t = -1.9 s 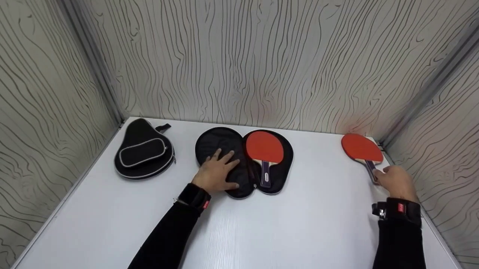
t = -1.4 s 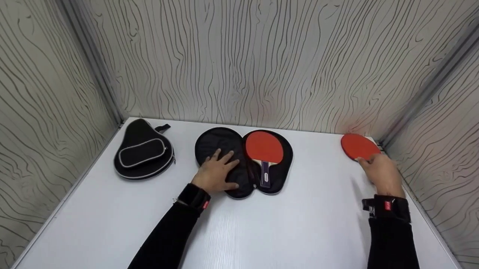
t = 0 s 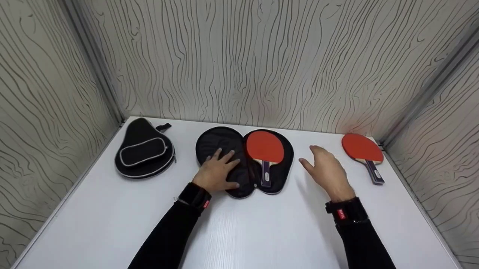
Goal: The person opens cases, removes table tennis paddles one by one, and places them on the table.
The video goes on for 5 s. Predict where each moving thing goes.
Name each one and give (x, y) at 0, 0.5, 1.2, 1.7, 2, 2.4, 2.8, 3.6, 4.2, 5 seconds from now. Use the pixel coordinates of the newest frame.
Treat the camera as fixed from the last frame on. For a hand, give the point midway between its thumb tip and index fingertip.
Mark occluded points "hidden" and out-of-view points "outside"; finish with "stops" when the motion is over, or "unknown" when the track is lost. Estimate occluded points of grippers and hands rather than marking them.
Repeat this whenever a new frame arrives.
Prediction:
red table tennis paddle: (266, 152) (266, 152) (266, 152) (265, 152) (265, 152) (267, 150) (267, 147) (264, 145) (278, 135) (309, 132)
maroon paddle case with black lining: (245, 161) (245, 161) (245, 161) (245, 161) (245, 161) (242, 161) (237, 162) (227, 163) stops
left hand: (245, 179) (245, 179) (245, 179) (245, 179) (246, 178) (242, 179) (235, 180) (224, 183) stops
right hand: (311, 160) (293, 167) (274, 181) (267, 188) (267, 190) (274, 186) (280, 176) (286, 161) (301, 153) (336, 149)

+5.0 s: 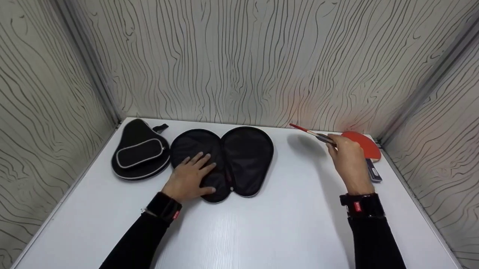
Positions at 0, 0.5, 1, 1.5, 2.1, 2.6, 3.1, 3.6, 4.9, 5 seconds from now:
red table tennis paddle: (306, 131) (322, 134) (327, 137) (325, 137) (324, 139) (325, 143) (325, 147) stops
right hand: (333, 147) (348, 149) (351, 152) (347, 155) (338, 163) (334, 169) (334, 174) (330, 176) (287, 171) (283, 174)

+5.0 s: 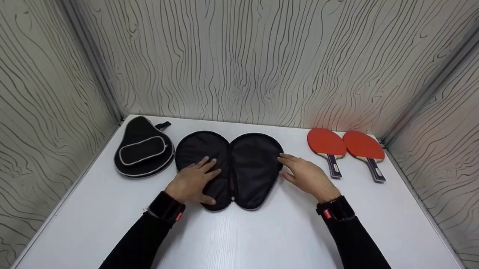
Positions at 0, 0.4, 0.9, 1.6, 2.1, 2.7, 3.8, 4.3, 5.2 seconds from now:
maroon paddle case with black lining: (230, 169) (231, 171) (230, 171) (230, 171) (230, 171) (231, 170) (234, 176) (235, 177) (236, 183)
left hand: (223, 193) (222, 192) (218, 175) (185, 153) (188, 157) (192, 151) (211, 145) (219, 146) (230, 157)
right hand: (286, 173) (278, 182) (277, 185) unknown

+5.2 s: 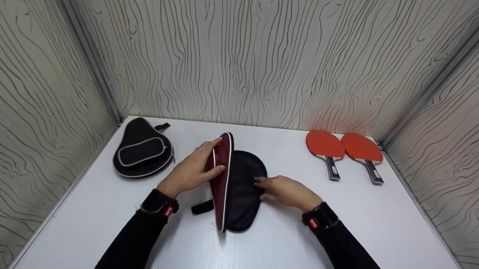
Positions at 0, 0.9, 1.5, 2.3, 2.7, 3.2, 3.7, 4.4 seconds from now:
maroon paddle case with black lining: (234, 185) (236, 186) (234, 192) (233, 193) (237, 193) (248, 190) (259, 188) (286, 183)
left hand: (229, 158) (228, 171) (230, 178) (230, 182) (232, 183) (235, 186) (237, 189) (232, 186)
right hand: (264, 197) (266, 198) (276, 184) (245, 213) (238, 225) (252, 209) (266, 207) (292, 203)

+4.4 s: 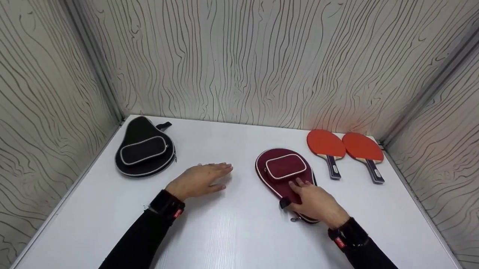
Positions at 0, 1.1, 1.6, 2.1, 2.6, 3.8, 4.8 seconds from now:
maroon paddle case with black lining: (287, 182) (304, 182) stops
black paddle case with white piping: (145, 148) (145, 148) (145, 148) (146, 148) (146, 148) (169, 154) (198, 163)
left hand: (234, 184) (203, 155) (177, 150) (159, 154) (158, 156) (180, 158) (208, 168)
right hand: (293, 202) (310, 199) (308, 199) (310, 198) (307, 197) (287, 190) (263, 189)

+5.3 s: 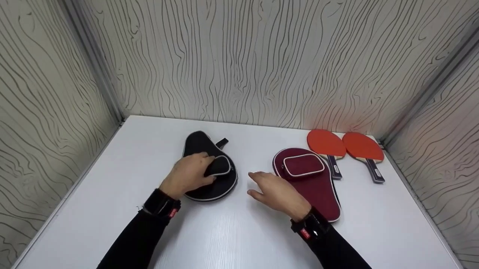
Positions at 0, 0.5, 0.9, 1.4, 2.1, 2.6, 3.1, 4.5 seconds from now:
black paddle case with white piping: (208, 167) (215, 171) (220, 173) (220, 173) (218, 171) (217, 170) (218, 169) (223, 180)
left hand: (219, 174) (225, 175) (229, 175) (229, 175) (226, 175) (226, 175) (227, 175) (232, 178)
right hand: (256, 189) (255, 191) (261, 196) (263, 193) (261, 192) (257, 196) (250, 205) (273, 189)

